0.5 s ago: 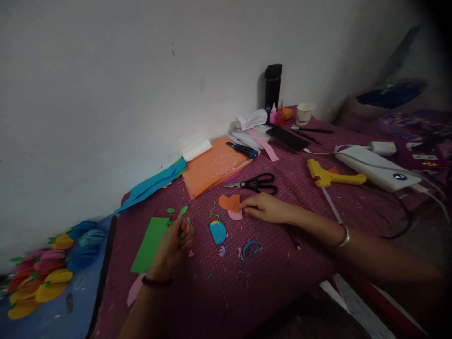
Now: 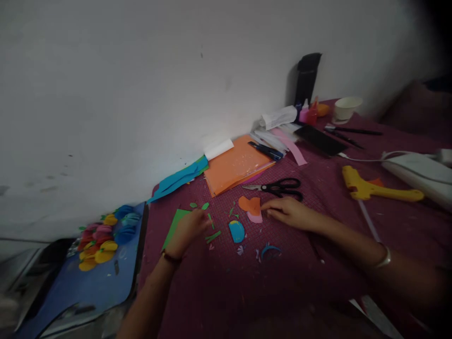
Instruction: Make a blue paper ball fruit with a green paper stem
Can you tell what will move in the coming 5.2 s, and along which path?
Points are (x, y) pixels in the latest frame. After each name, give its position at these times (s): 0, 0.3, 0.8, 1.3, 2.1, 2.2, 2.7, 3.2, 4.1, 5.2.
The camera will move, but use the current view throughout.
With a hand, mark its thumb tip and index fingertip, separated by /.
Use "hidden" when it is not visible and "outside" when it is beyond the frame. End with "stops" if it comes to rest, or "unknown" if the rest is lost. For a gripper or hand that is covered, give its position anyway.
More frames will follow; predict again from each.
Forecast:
green paper stem strip: (213, 237) (213, 237) (213, 237) (213, 237) (213, 237) (213, 237) (213, 237) (216, 235) (210, 226) (228, 241)
thin white stick: hidden hidden hidden hidden hidden (203, 187) (237, 203) (238, 203) (233, 219) (232, 233)
left hand: (210, 220)/(205, 225) (199, 183)/(201, 185) (204, 179)/(205, 180) (206, 180)/(206, 181) (204, 182)/(205, 182) (201, 185)/(201, 185) (251, 209)/(248, 213) (213, 239)/(213, 242) (211, 236)/(207, 223) (233, 249)/(230, 236)
right hand: (269, 211)/(259, 212) (269, 210)/(262, 211) (271, 211)/(263, 211) (273, 212)/(263, 211) (272, 212)/(264, 211) (273, 211)/(265, 211) (240, 208)/(234, 209) (240, 210)/(240, 211) (238, 225)/(240, 230) (228, 241)/(233, 240)

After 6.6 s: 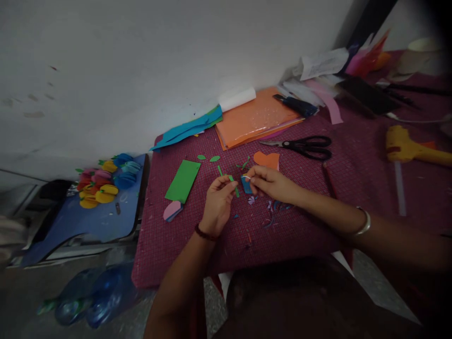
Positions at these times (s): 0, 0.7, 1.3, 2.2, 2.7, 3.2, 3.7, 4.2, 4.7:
green paper stem strip: (234, 186) (243, 191) (242, 187) (239, 194) (244, 186) (248, 187) (245, 199) (240, 202) (248, 190)
left hand: (238, 183)/(231, 179) (244, 186)/(236, 187) (244, 185)/(244, 185) (242, 185)/(240, 187) (245, 188)/(245, 193) (247, 190)/(250, 193) (248, 193)/(247, 196) (247, 195)/(246, 197) (246, 196)/(246, 199)
right hand: (249, 181)/(248, 184) (246, 182)/(248, 184) (245, 185)/(238, 181) (249, 186)/(239, 187) (246, 187)/(249, 188) (252, 190)/(253, 189) (253, 190)/(251, 195) stops

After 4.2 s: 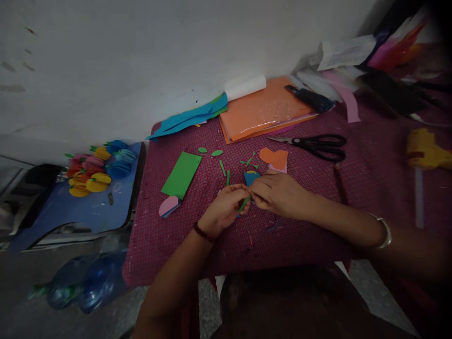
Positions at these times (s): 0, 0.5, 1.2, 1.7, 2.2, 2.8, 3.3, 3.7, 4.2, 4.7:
green paper stem strip: (244, 203) (253, 192) (249, 200) (253, 202) (247, 199) (254, 194) (257, 201) (252, 197) (254, 198) (257, 203)
right hand: (255, 193)/(255, 198) (256, 192)/(257, 196) (257, 188)/(255, 193) (254, 190)/(255, 194) (254, 191)/(248, 190) (257, 194)/(258, 194) (260, 194)/(262, 195) (254, 193)/(257, 192) (259, 193)/(259, 191) (261, 197)/(259, 195)

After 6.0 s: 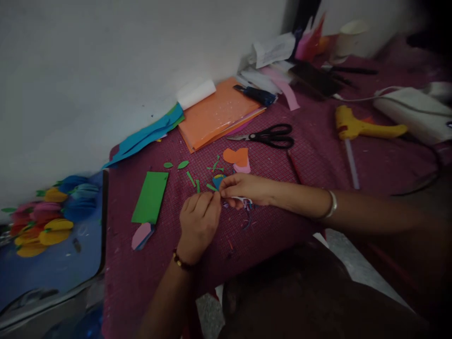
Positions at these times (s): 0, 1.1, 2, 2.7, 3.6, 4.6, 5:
green paper stem strip: (213, 188) (225, 205) (220, 198) (216, 196) (222, 200) (226, 208) (226, 202)
left hand: (217, 203)/(220, 195) (221, 200)/(223, 204) (219, 201)/(219, 206) (213, 193)/(215, 202) (224, 202)/(222, 205) (227, 209)/(225, 206) (227, 204)/(222, 208)
right hand: (220, 195)/(223, 197) (228, 198)/(227, 199) (226, 200)/(226, 200) (228, 198)/(227, 200) (227, 198)/(226, 199) (228, 201)/(228, 201) (226, 203)/(227, 203)

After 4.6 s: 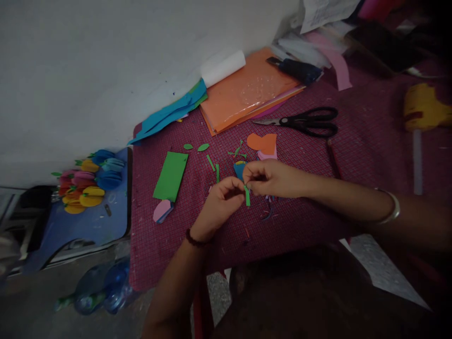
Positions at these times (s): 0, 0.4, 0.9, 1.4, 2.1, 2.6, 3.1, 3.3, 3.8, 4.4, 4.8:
green paper stem strip: (247, 196) (248, 189) (235, 181) (241, 186) (237, 185) (245, 192) (244, 192) (244, 191) (238, 180) (232, 177) (231, 177)
left hand: (248, 197)/(246, 194) (249, 191)/(243, 195) (240, 180)/(237, 189) (244, 187)/(241, 187) (234, 180)/(235, 191) (243, 189)/(240, 200) (241, 186)/(235, 198) (242, 187)/(238, 191) (240, 182)/(242, 188) (236, 180)/(232, 185) (235, 177)/(232, 188)
right hand: (250, 188)/(250, 189) (248, 190)/(249, 190) (247, 186)/(247, 188) (246, 184)/(242, 188) (243, 184)/(242, 183) (250, 186)/(252, 192) (245, 186)/(236, 189) (245, 186)/(233, 188) (246, 180)/(235, 181) (242, 181)/(238, 181) (245, 183)/(239, 185)

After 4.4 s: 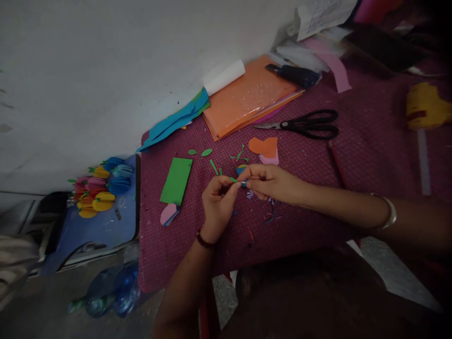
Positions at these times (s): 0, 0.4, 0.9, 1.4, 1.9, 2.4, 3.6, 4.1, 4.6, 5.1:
green paper stem strip: (234, 181) (234, 181) (238, 191) (243, 184) (243, 192) (242, 184) (243, 190) (243, 184) (245, 192) (242, 184)
left hand: (239, 184)/(235, 188) (237, 180)/(234, 191) (240, 185)/(239, 194) (236, 182)/(239, 189) (241, 185)/(239, 191) (245, 187)/(246, 193) (242, 189)/(240, 197) (242, 189)/(246, 191) (245, 188)/(240, 193) (243, 190)/(245, 192)
right hand: (244, 184)/(240, 184) (248, 186)/(242, 188) (248, 190)/(235, 190) (245, 181)/(241, 182) (247, 189)/(242, 189) (248, 184)/(251, 186) (247, 189)/(244, 192) (246, 184)/(250, 186) (248, 187)/(246, 191) (248, 185)/(251, 187)

